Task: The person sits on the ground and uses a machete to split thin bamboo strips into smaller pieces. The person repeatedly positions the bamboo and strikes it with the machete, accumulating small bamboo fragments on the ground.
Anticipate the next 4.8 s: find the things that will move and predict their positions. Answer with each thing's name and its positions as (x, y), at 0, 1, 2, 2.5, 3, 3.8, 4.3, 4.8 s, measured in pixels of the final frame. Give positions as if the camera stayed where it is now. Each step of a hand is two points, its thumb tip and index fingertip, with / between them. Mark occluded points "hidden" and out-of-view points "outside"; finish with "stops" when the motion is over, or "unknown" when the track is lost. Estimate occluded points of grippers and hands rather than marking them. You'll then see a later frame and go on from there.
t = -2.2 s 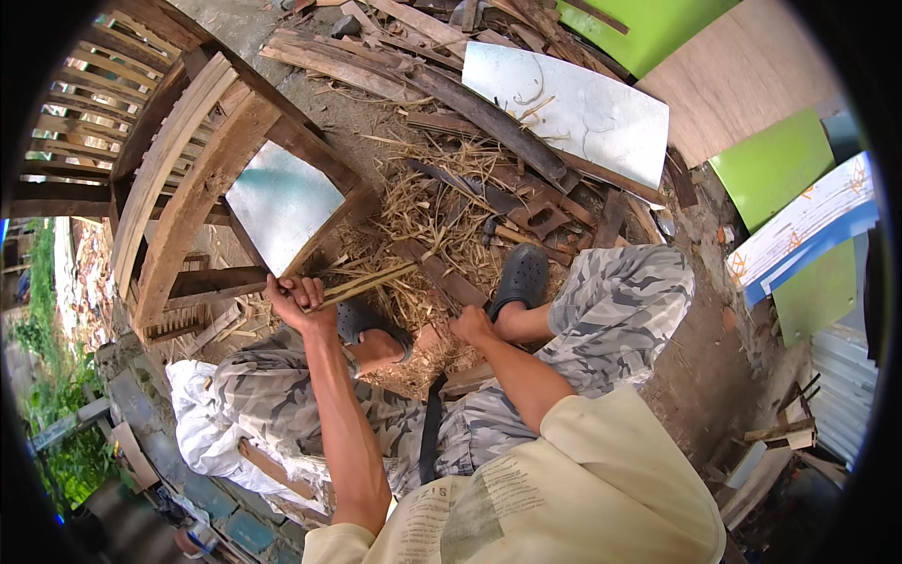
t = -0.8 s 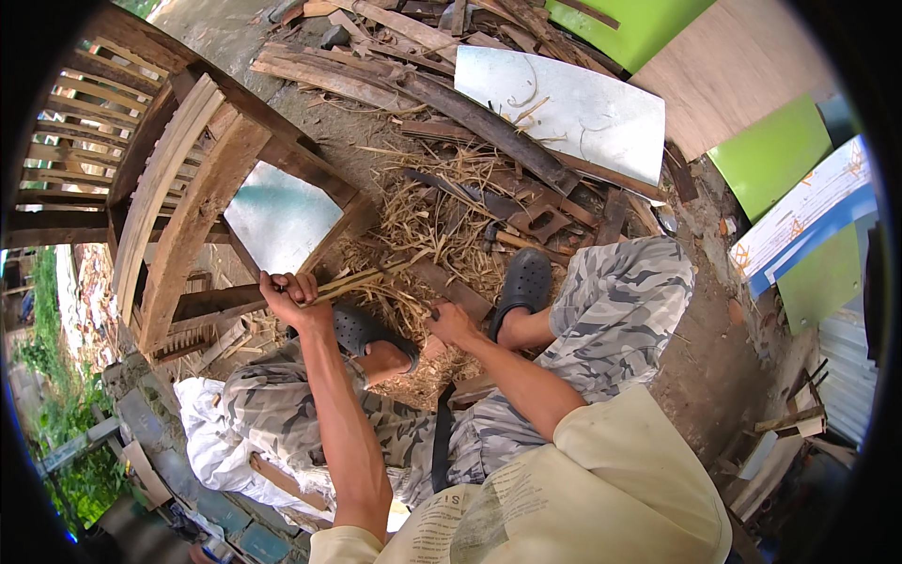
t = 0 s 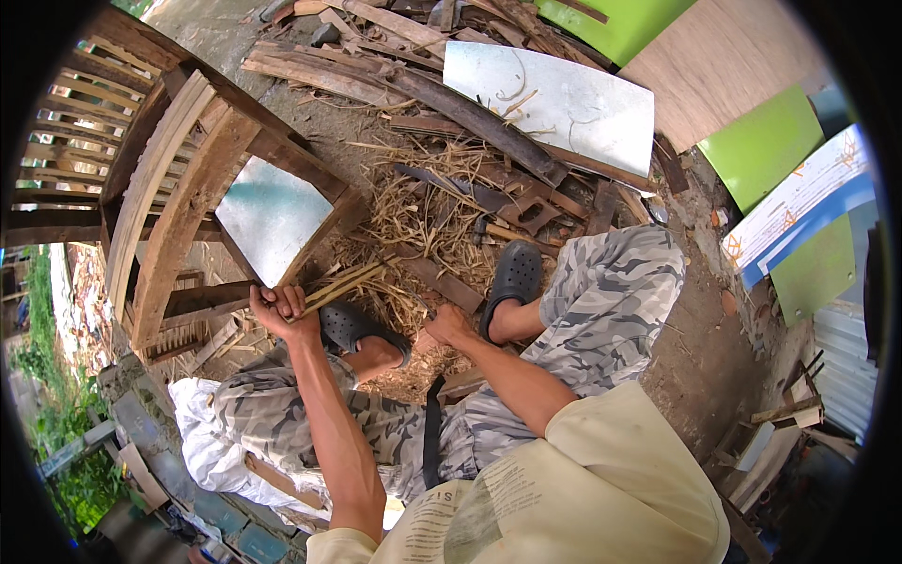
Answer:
machete with wooden handle: (413, 298) (427, 293) (449, 75) (418, 62) (437, 69) (441, 71) (413, 76) (432, 77)
thin pale wooden slat: (338, 286) (331, 291) (299, 287) (262, 311) (245, 270) (140, 162) (133, 172) (140, 165)
left hand: (250, 288)/(269, 299) (253, 287)/(274, 296) (237, 352)/(238, 367) (211, 418)/(203, 385) (187, 361)/(202, 352) (97, 252)/(102, 269) (130, 197)/(125, 184) (150, 164)/(148, 153)
right hand: (419, 323)/(433, 325) (442, 317)/(451, 319) (442, 122)/(437, 123) (392, 128)/(405, 122) (403, 103)/(413, 105) (418, 109)/(427, 113) (400, 122)/(411, 123) (419, 119)/(430, 122)

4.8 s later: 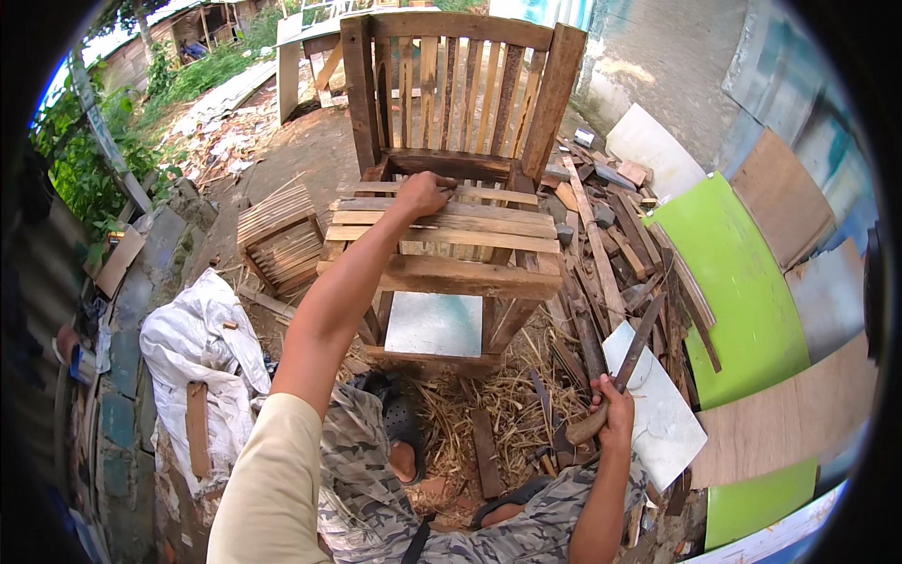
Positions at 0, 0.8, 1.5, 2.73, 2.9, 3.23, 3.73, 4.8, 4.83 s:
machete with wooden handle: (630, 360) (629, 357) (633, 371) (624, 377) (624, 373) (622, 367) (619, 370) (615, 379) (615, 378)
left hand: (451, 195)/(453, 184) (477, 204)/(455, 182) (460, 202)/(451, 182) (461, 203)/(450, 183) (462, 207)/(445, 183) (465, 212)/(445, 190) (467, 212)/(447, 188) (467, 249)/(469, 229) (465, 250)/(468, 231)
right hand: (605, 375)/(605, 380) (601, 380)/(601, 385) (607, 389)/(606, 394) (599, 396)/(600, 400) (597, 395)/(597, 399) (595, 395)/(594, 400) (594, 398)/(595, 402) (591, 401)/(589, 408) (591, 401)/(589, 407)

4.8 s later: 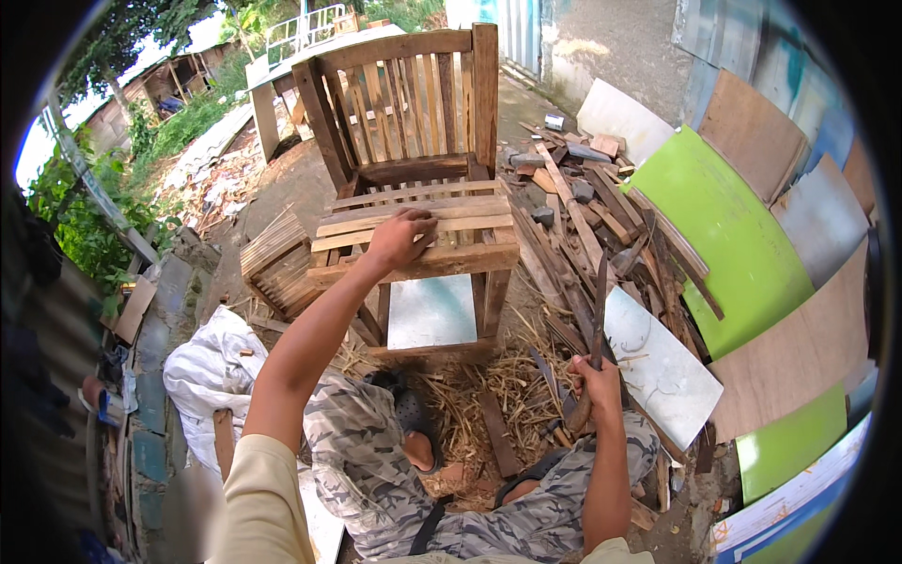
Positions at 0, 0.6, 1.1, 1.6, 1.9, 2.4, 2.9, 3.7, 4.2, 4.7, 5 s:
machete with wooden handle: (598, 331) (607, 327) (612, 323) (626, 343) (655, 358) (554, 415) (523, 426) (479, 440) (480, 439) (465, 431) (469, 433)
thin wooden slat with a dark face: (420, 226) (451, 204) (520, 346) (544, 389) (557, 380) (470, 405) (468, 402) (487, 406) (483, 403) (475, 398) (471, 398)
left hand: (433, 237)/(434, 222) (448, 210)/(437, 201) (535, 314)/(531, 342) (525, 379)/(521, 394) (453, 404)/(449, 413) (379, 372)/(402, 398) (439, 377)/(448, 398) (446, 381)/(450, 402) (430, 371)/(436, 392) (418, 363)/(425, 382) (417, 360)/(423, 378)
right hand: (578, 357)/(578, 365) (585, 349)/(585, 357) (584, 352)/(581, 354) (593, 352)/(594, 355) (627, 352)/(629, 355) (539, 414)/(539, 421) (511, 441)/(518, 451) (477, 452)/(482, 448) (479, 456)/(485, 458) (478, 459)/(485, 461) (482, 462)/(489, 466)

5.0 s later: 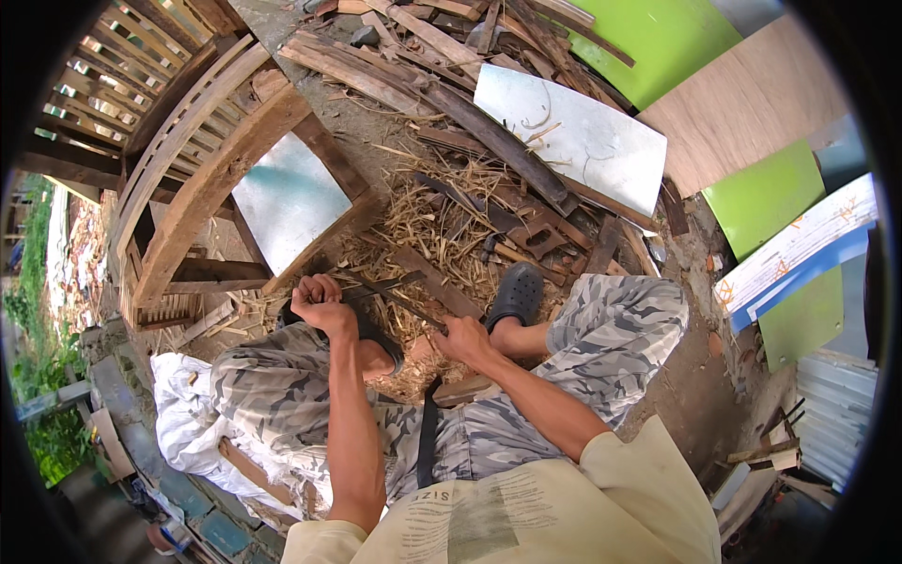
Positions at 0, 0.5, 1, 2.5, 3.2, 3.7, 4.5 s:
machete with wooden handle: (409, 307) (446, 311) (440, 310) (450, 307) (407, 305) (440, 309) (441, 304)
left hand: (292, 285)/(312, 299) (298, 281)/(318, 296) (308, 289)/(329, 303) (315, 295)/(335, 309) (283, 313)/(303, 322) (304, 307)/(323, 318) (310, 300)/(332, 314)
right hand: (441, 331)/(452, 329) (456, 341)/(468, 333) (450, 331)/(461, 331) (461, 331)/(472, 327) (431, 328)/(441, 323) (449, 329)/(460, 327) (452, 326)/(464, 324)

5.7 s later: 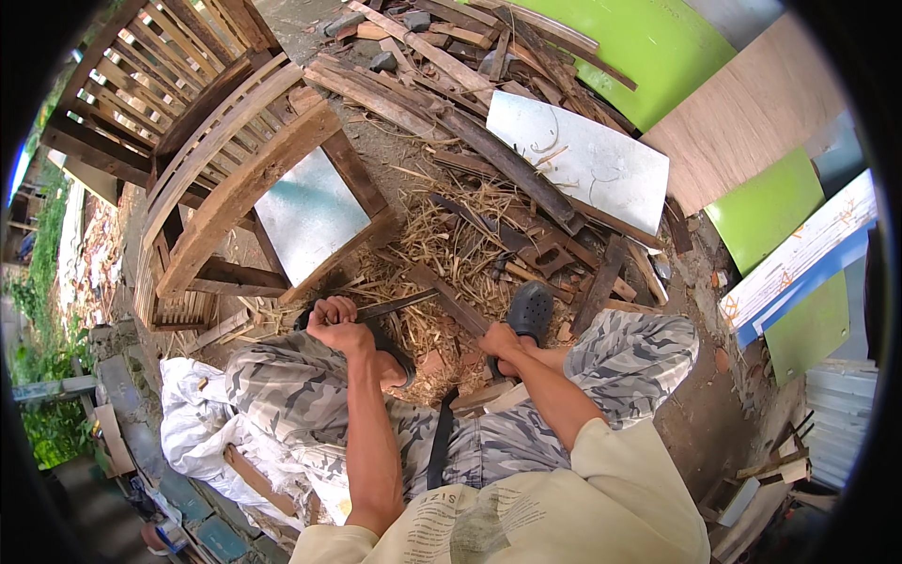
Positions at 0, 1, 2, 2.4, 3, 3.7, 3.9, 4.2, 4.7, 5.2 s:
machete with wooden handle: (462, 313) (509, 140) (486, 250) (414, 322) (419, 324) (437, 330) (402, 317) (402, 317) (447, 312) (422, 315)
thin wooden slat with a dark face: (386, 306) (449, 283) (409, 289) (407, 300) (400, 303) (403, 300) (398, 297) (394, 296) (404, 288) (402, 285)
left hand: (312, 310)/(331, 322) (459, 232)/(456, 211) (358, 276)/(374, 289) (360, 297)/(376, 311) (345, 305)/(359, 319) (348, 307)/(363, 319) (339, 299)/(356, 311) (336, 298)/(352, 310) (347, 287)/(367, 302) (349, 282)/(367, 297)
right hand: (479, 336)/(491, 340) (484, 223)/(492, 239) (476, 269)/(483, 272) (421, 343)/(431, 339) (437, 348)/(446, 346) (449, 349)/(456, 346) (438, 349)/(446, 344) (438, 349)/(446, 348) (464, 340)/(472, 338) (454, 346)/(463, 345)

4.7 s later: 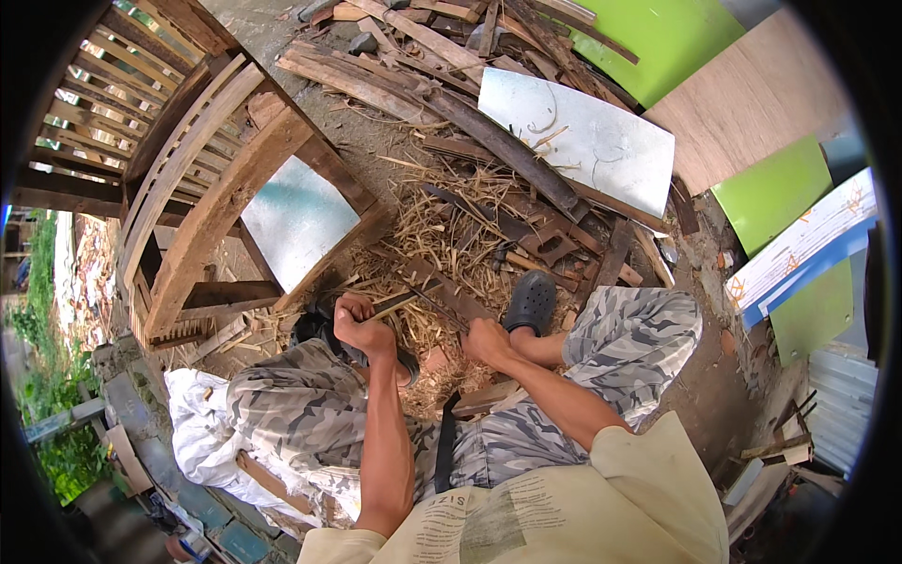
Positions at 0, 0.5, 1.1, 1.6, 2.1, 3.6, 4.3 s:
machete with wooden handle: (444, 310) (417, 316) (451, 317) (449, 318) (445, 316) (461, 312) (545, 202)
thin wooden slat with a dark face: (395, 300) (393, 297) (394, 297) (397, 294) (396, 297) (392, 301) (395, 282)
left hand: (334, 307)/(358, 318) (337, 301)/(357, 313) (341, 301)/(361, 313) (329, 299)/(354, 310) (330, 306)/(351, 316) (329, 308)/(349, 317) (255, 352)/(280, 354)
right hand: (463, 338)/(471, 335) (453, 346)/(463, 344) (463, 341)/(473, 338) (465, 341)/(471, 336) (459, 339)/(464, 336) (473, 348)/(483, 343) (525, 234)/(526, 250)

